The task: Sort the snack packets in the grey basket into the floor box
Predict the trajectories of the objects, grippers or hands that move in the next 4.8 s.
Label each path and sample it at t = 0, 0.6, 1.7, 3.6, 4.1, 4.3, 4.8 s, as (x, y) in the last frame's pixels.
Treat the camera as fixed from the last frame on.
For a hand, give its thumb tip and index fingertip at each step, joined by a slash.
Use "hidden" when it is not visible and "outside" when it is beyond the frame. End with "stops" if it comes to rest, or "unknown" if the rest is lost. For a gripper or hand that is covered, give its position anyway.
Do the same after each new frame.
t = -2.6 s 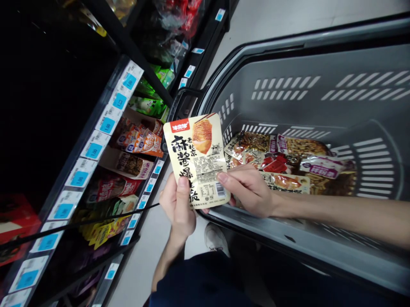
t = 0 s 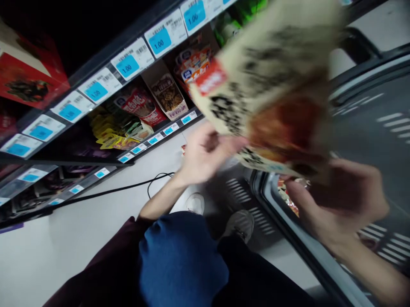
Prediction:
cream snack packet with red logo: (272, 90) (193, 163) (196, 162) (220, 149) stops
cream snack packet with red logo: hidden hidden hidden (266, 165) (283, 166) (294, 167) (330, 168)
left hand: (246, 143)/(234, 137) (189, 169)/(187, 168) (201, 179)/(203, 166) (209, 155)/(204, 153) unknown

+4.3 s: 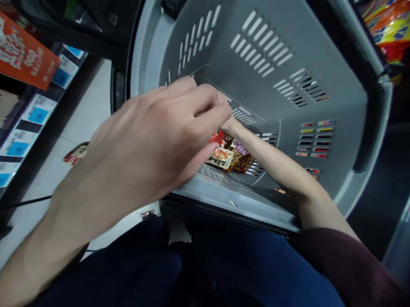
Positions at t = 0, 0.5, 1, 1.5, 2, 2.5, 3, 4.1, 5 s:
cream snack packet with red logo: (197, 125) (213, 116) (211, 64) (219, 44) (219, 96) (224, 93) (198, 57) (205, 97) (216, 79)
left hand: (207, 143)/(198, 142) (190, 135)/(223, 113) (115, 112)/(138, 76) (208, 123)/outside (194, 121)/(230, 69) (206, 126)/(240, 36) unknown
right hand: (198, 90)/(198, 99) (201, 65)/(194, 66) (231, 22)/(200, 45) (243, 28)/(226, 22) (234, 35)/(224, 56) (247, 44)/(228, 36) (229, 84)/(223, 50) (208, 125)/(204, 117) (211, 98)/(206, 96)

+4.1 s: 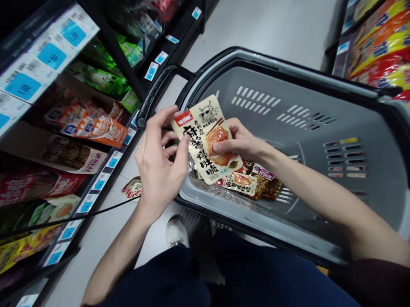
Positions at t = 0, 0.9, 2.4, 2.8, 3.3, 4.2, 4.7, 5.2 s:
cream snack packet with red logo: (206, 140) (212, 129) (203, 128) (204, 128) (204, 129) (204, 129) (213, 130) (192, 138)
left hand: (192, 138)/(178, 104) (199, 147)/(202, 133) (181, 143)/(202, 122) (196, 144)/(204, 119) (198, 145)/(205, 121) (199, 146)/(205, 122) (210, 153)/(208, 125) (200, 165)/(191, 158)
right hand: (212, 153)/(211, 148) (211, 138)/(210, 137) (213, 122)/(225, 124) (224, 111)/(223, 122) (222, 115)/(221, 124) (223, 117)/(221, 124) (233, 118)/(216, 114) (211, 166)/(199, 147)

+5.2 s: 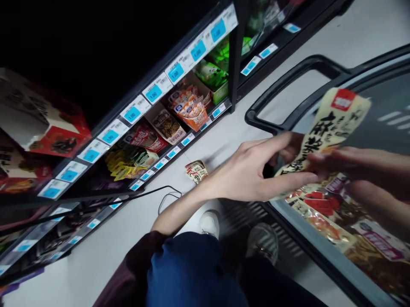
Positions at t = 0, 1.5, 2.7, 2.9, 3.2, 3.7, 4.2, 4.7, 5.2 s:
cream snack packet with red logo: (320, 141) (197, 175) stops
cream snack packet with red logo: (307, 185) (307, 185) (307, 185) (307, 185) (307, 185) (307, 185) (310, 171) (368, 147) (288, 184)
left hand: (317, 175)/(305, 163) (205, 184)/(195, 177) (199, 182)/(190, 175) (199, 181)/(190, 174) (199, 179)/(188, 170) (199, 180)/(187, 171) (193, 177)/(185, 172) (232, 169)/(225, 171) (267, 176)/(261, 138)
right hand: (324, 183)/(326, 155) (285, 202)/(284, 191) (287, 198)/(283, 187) (288, 197)/(282, 189) (322, 147)/(315, 143) (300, 173)/(295, 157) (293, 173)/(287, 167) (315, 159)/(305, 158) (286, 177)/(303, 141)

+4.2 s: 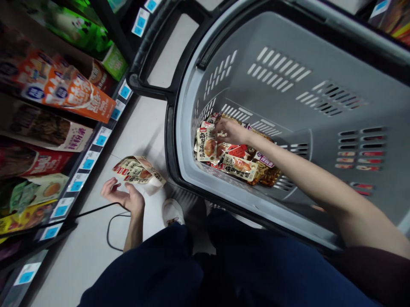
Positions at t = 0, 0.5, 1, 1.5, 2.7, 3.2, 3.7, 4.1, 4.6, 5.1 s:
cream snack packet with red logo: (207, 144) (211, 128) hidden hidden hidden hidden hidden hidden hidden hidden
left hand: (129, 184)/(115, 183) (143, 169)/(132, 177) (166, 171)/(143, 125) (152, 164)/(131, 143) (168, 164)/(165, 149) (181, 169)/(167, 149) (160, 168)/(153, 153) (128, 161)/(135, 141) (149, 160)/(131, 142) (146, 158)/(112, 144)
right hand: (216, 140)/(211, 135) (222, 124)/(216, 125) (184, 162)/(187, 117) (176, 161)/(177, 170) (191, 153)/(195, 167) (194, 149)/(199, 164) (203, 174)/(169, 179) (183, 182)/(160, 188) (181, 181)/(159, 188) (180, 183)/(159, 190)

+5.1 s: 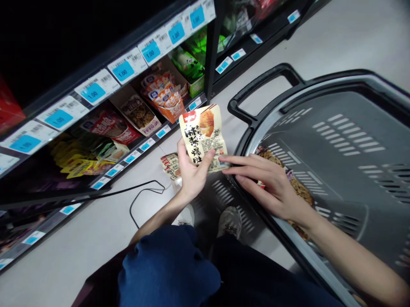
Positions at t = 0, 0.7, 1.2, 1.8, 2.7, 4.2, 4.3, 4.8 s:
cream snack packet with red logo: (204, 141) (203, 143) (206, 144) (209, 142) (187, 152) (174, 169) stops
left hand: (215, 151)/(193, 135) (217, 155)/(190, 134) (197, 147)/(192, 135) (203, 147)/(188, 136) (175, 148)/(198, 138) (179, 175)/(172, 173) (179, 176)/(171, 172) (179, 176)/(167, 168)
right hand: (237, 177)/(222, 176) (239, 175)/(224, 161) (239, 175)/(223, 160) (239, 176)/(223, 163) (239, 178)/(222, 175) stops

